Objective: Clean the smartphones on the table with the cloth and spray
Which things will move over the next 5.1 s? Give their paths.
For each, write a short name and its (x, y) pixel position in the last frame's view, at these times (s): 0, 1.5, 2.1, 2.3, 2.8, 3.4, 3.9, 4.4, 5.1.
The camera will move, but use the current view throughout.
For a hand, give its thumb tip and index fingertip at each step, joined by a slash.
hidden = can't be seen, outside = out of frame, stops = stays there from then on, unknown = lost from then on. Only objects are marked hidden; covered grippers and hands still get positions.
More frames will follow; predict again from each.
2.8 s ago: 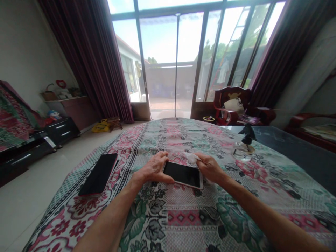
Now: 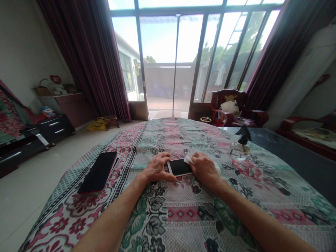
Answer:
white cleaning cloth: (188, 160) (198, 160) (198, 160) (198, 160) (198, 161) (197, 160) (197, 161) (190, 165) (188, 164)
left hand: (176, 182)/(173, 163) (175, 180)/(172, 162) (174, 173)/(172, 156) (175, 173)/(171, 157) stops
right hand: (191, 161)/(192, 165) (202, 162)/(201, 165) (200, 162)/(199, 162) (200, 162)/(198, 162) (201, 163)/(199, 164) (202, 161)/(199, 162) (199, 163)/(199, 166) (192, 168)/(191, 170) (190, 169)/(189, 170)

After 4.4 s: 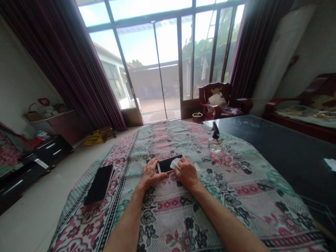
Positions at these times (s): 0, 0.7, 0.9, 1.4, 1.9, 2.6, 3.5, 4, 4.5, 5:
white cleaning cloth: (175, 164) (173, 164) (183, 160) (175, 165) (171, 166) (164, 164) (165, 162) (178, 156) (173, 157) (178, 155)
right hand: (176, 167)/(176, 168) (175, 167)/(175, 168) (185, 162)/(185, 164) (176, 169)/(177, 170) (173, 171)/(174, 171) (166, 167)/(167, 168) (167, 165)/(168, 167) (180, 157)/(181, 158) (175, 161)/(174, 161) (180, 158)/(179, 159)

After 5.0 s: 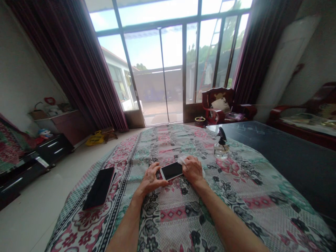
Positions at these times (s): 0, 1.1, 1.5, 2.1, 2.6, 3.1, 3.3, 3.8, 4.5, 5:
white cleaning cloth: (182, 160) (169, 169) (183, 162) (184, 163) (179, 167) (178, 166) (174, 167) (186, 160) (187, 158) (181, 165)
left hand: (166, 183)/(163, 169) (166, 183)/(163, 169) (167, 183)/(163, 169) (168, 183)/(163, 169) (168, 183)/(163, 168) (169, 182)/(164, 168) (169, 182)/(166, 169) (168, 182)/(166, 168) (160, 171)/(160, 162) (161, 169)/(162, 168)
right hand: (184, 163)/(183, 164) (173, 173)/(171, 174) (186, 164)/(185, 164) (189, 167)/(186, 164) (184, 171)/(182, 172) (182, 171)/(181, 171) (179, 172)/(176, 172) (191, 162)/(188, 163) (190, 160)/(189, 163) (184, 166)/(185, 171)

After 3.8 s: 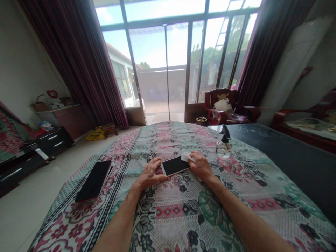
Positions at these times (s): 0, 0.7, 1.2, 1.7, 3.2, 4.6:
white smartphone: (176, 165) (176, 166) (173, 172) stops
white cleaning cloth: (186, 157) (187, 155) (181, 162) (186, 155) (180, 162) (185, 167)
left hand: (166, 178)/(165, 164) (159, 167)/(159, 158) (160, 165)/(161, 164) (174, 172)/(168, 162) (170, 186)/(169, 169) (170, 188)/(169, 168)
right hand: (191, 159)/(188, 160) (191, 157)/(189, 160) (184, 163)/(185, 168) (188, 156)/(187, 161) (181, 163)/(179, 165) (184, 168)/(185, 171)

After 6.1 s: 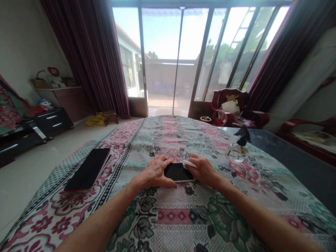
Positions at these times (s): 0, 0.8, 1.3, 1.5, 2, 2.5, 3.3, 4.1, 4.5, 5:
white cleaning cloth: (187, 164) (188, 163) (186, 164) (188, 161) (186, 162) (184, 167) (188, 167) (182, 172) (182, 163) (179, 167)
right hand: (186, 165)/(189, 171) (185, 163)/(189, 169) (185, 166)/(187, 170) (187, 163)/(189, 168) (187, 164)/(188, 168) (184, 169)/(185, 172) (191, 167)/(187, 165) (186, 173)/(183, 174) (185, 165)/(181, 164) (183, 168)/(180, 168)

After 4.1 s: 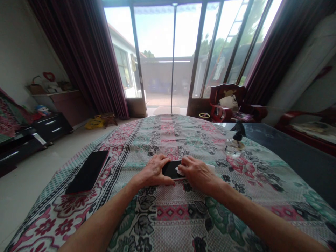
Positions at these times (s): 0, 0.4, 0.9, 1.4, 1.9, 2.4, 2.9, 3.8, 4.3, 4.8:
white cleaning cloth: (180, 169) (180, 161) (177, 165) (183, 162) stops
right hand: (184, 171)/(181, 172) (182, 163)/(178, 162) (181, 166)/(177, 166) (187, 163)/(185, 166) (188, 164)/(185, 167) (188, 163)/(186, 167) (186, 164)/(185, 168) (186, 163)/(184, 165) (188, 161)/(187, 163) (189, 164)/(187, 167)

